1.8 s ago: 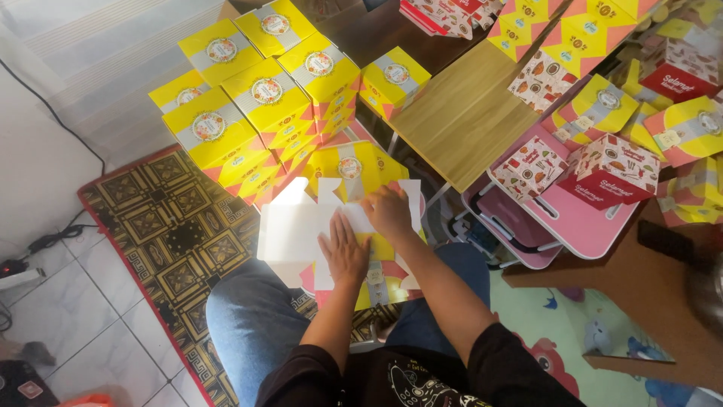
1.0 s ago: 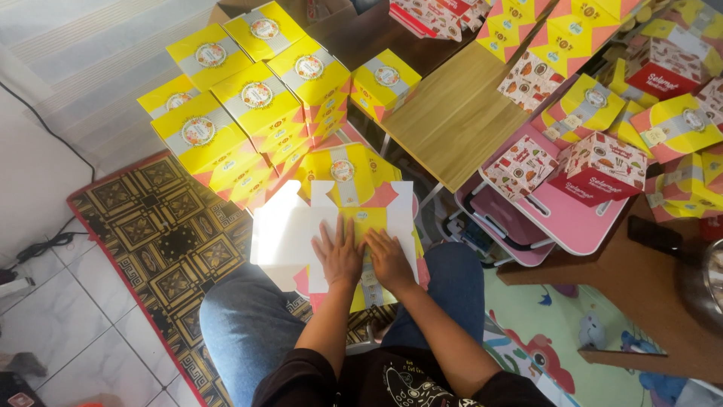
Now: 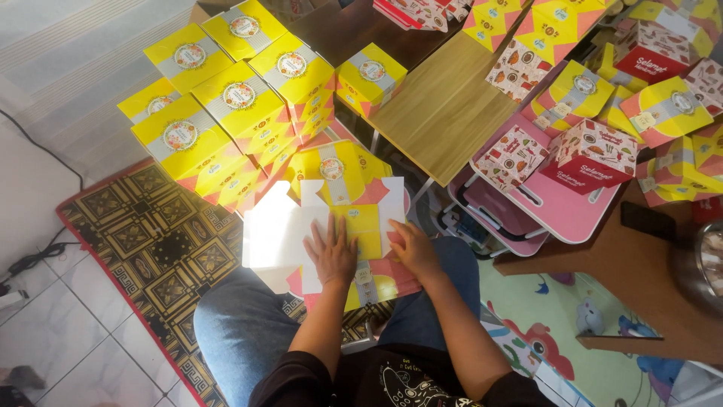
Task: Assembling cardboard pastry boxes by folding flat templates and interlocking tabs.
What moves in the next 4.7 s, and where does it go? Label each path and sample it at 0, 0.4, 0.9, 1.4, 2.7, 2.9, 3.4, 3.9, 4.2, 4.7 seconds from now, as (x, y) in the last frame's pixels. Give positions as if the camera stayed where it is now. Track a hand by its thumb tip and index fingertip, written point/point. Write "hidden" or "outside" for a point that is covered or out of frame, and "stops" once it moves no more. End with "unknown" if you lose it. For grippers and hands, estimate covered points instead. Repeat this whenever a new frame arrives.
yellow and pink cardboard pastry box with white inside: (323, 234) (324, 234) (323, 234) (324, 235) (324, 235) (325, 237) (323, 235) (332, 224) (347, 231) (352, 233)
left hand: (356, 238)/(343, 218) (357, 237)/(343, 217) (356, 238)/(342, 218) (357, 238)/(344, 218) (357, 237)/(344, 218) (355, 238)/(345, 218) (352, 241)/(349, 220) (346, 247)/(359, 228) (350, 249)/(363, 236) (352, 255)/(363, 230)
right hand: (390, 247)/(388, 221) (379, 225)/(374, 205) (390, 208)/(395, 188) (390, 203)/(416, 185) (383, 213)/(379, 201) (361, 228)/(367, 205) (362, 233)/(367, 211) (365, 274)/(373, 248) (384, 233)/(384, 229) (366, 229)/(364, 220)

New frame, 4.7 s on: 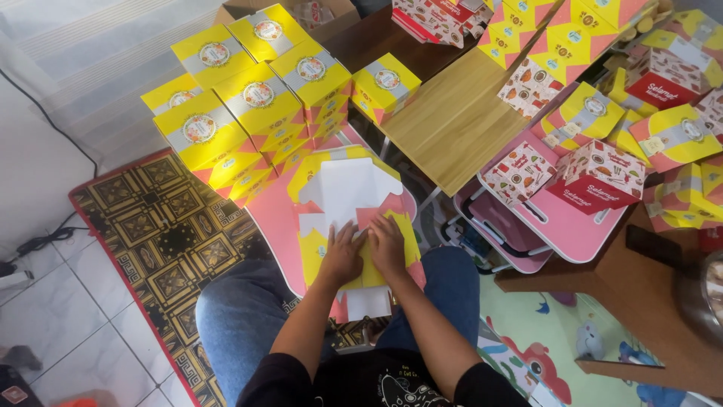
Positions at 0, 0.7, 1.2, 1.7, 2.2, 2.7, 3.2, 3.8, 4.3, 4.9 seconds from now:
left hand: (355, 257)/(367, 232) (329, 234)/(280, 226) (365, 244)/(353, 216) (365, 243)/(353, 220) (365, 246)/(355, 223) (367, 245)/(353, 222) (366, 245)/(345, 218) (327, 211)/(297, 202) (343, 201)/(330, 187) (346, 194)/(334, 186)
right hand: (370, 231)/(369, 222) (366, 231)/(365, 223) (365, 232)/(364, 224) (365, 229)/(370, 222) (359, 223)/(374, 199) (361, 204)/(368, 189) (359, 208)/(368, 184) (362, 219)/(370, 196) stops

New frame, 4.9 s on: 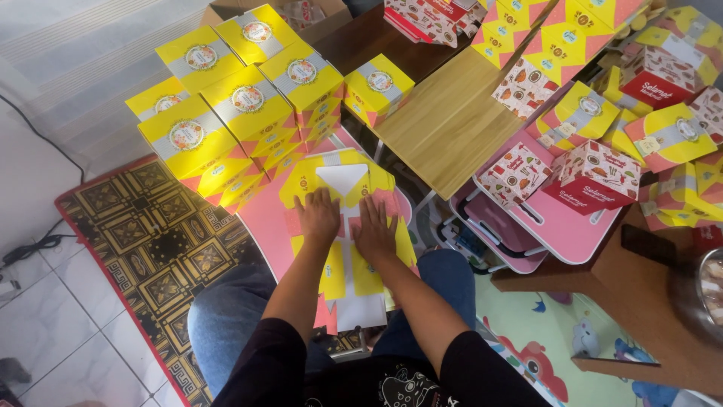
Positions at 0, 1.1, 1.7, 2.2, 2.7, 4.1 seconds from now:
left hand: (338, 199)/(326, 192) (329, 199)/(324, 182) (330, 200)/(325, 182) (329, 199)/(326, 180) (330, 201)/(329, 182) (326, 314)/(328, 273)
right hand: (354, 224)/(362, 199) (362, 186)/(357, 176) (361, 185)/(345, 173) (362, 189)/(341, 175) (390, 234)/(382, 214) (372, 317)/(358, 278)

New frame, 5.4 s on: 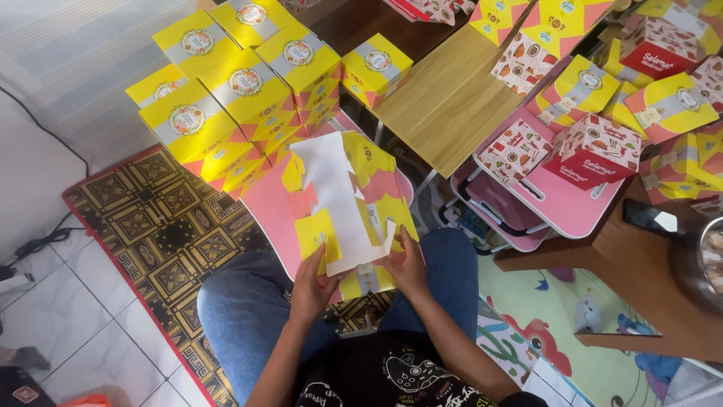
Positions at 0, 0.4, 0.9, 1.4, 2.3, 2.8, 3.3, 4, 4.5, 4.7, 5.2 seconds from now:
yellow and pink cardboard pastry box with white inside: (339, 206) (337, 206) (334, 207) (345, 202) (345, 194) (350, 195) (382, 212) (376, 201) (368, 206) (359, 207) (348, 204)
left hand: (341, 276)/(324, 243) (327, 250)/(330, 229) (360, 227)/(349, 210) (367, 234)/(356, 215) (378, 242)/(371, 217) (370, 240)/(363, 219) (348, 252)/(351, 237) (343, 249)/(351, 228) (343, 254)/(351, 232) (346, 254)/(350, 227) (349, 252)/(343, 210)
right hand: (380, 258)/(401, 226) (378, 256)/(391, 227) (382, 250)/(382, 233) (389, 252)/(378, 240) (380, 253)/(381, 241) (376, 252)/(374, 242) (393, 210)/(395, 182) (381, 226)/(377, 210) (372, 233)/(365, 220) (370, 238)/(359, 226) (369, 240)/(358, 230)

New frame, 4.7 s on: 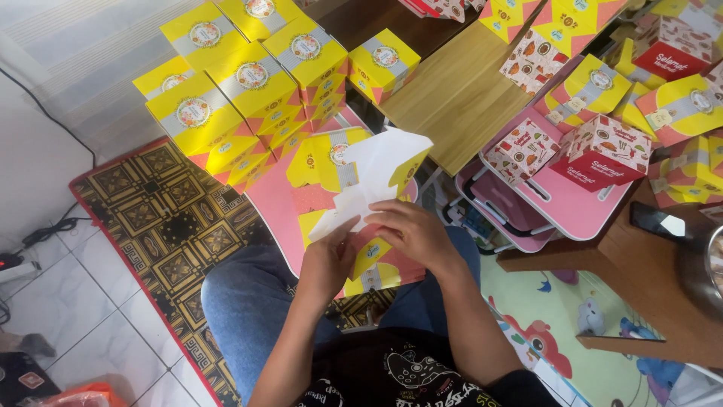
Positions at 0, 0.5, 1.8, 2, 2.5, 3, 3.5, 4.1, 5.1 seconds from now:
yellow and pink cardboard pastry box with white inside: (366, 200) (355, 197) (371, 197) (363, 201) (356, 205) (359, 205) (359, 204) (380, 214) (360, 230)
left hand: (351, 247)/(356, 220) (354, 245)/(350, 203) (381, 262)/(352, 235) (353, 243)/(359, 231) (358, 225)/(338, 210) (355, 224)/(335, 212) (362, 227)/(346, 212) (379, 249)/(341, 211) (337, 233)/(335, 218)
right hand: (376, 232)/(366, 220) (374, 234)/(364, 223) (371, 236)/(375, 209) (389, 245)/(378, 224) (387, 248)/(378, 242) (380, 227)/(383, 222) (379, 229)/(372, 213) (376, 225)/(376, 226) (387, 224)/(369, 210)

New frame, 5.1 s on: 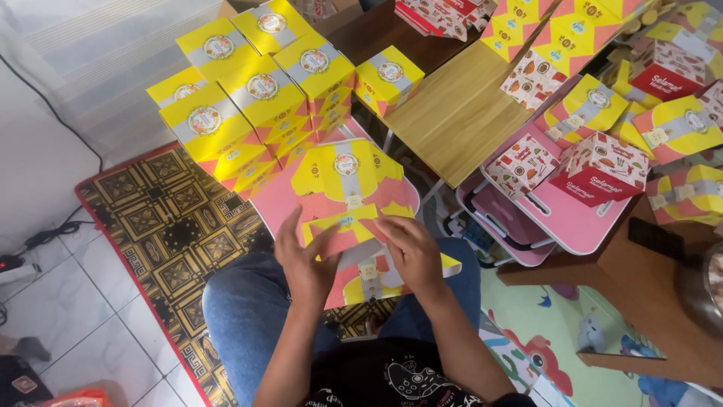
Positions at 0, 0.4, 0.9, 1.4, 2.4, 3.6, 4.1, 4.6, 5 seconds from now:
yellow and pink cardboard pastry box with white inside: (361, 240) (361, 251) (361, 247) (355, 242) (359, 243) (363, 237) (362, 231) (359, 225) (358, 224)
left hand: (339, 242)/(338, 228) (313, 234)/(315, 243) (340, 234)/(343, 221) (339, 233)/(345, 243) (363, 243)/(367, 273) (344, 265)/(334, 227) (346, 262)/(313, 212) (344, 244)/(318, 212) (343, 231)/(319, 210)
right hand: (389, 235)/(371, 220) (376, 240)/(368, 225) (389, 237)/(378, 221) (372, 246)/(358, 235) (364, 250)/(381, 239) (406, 251)/(403, 218) (382, 265)/(389, 219) (385, 241)/(399, 208) (382, 234)/(395, 202)

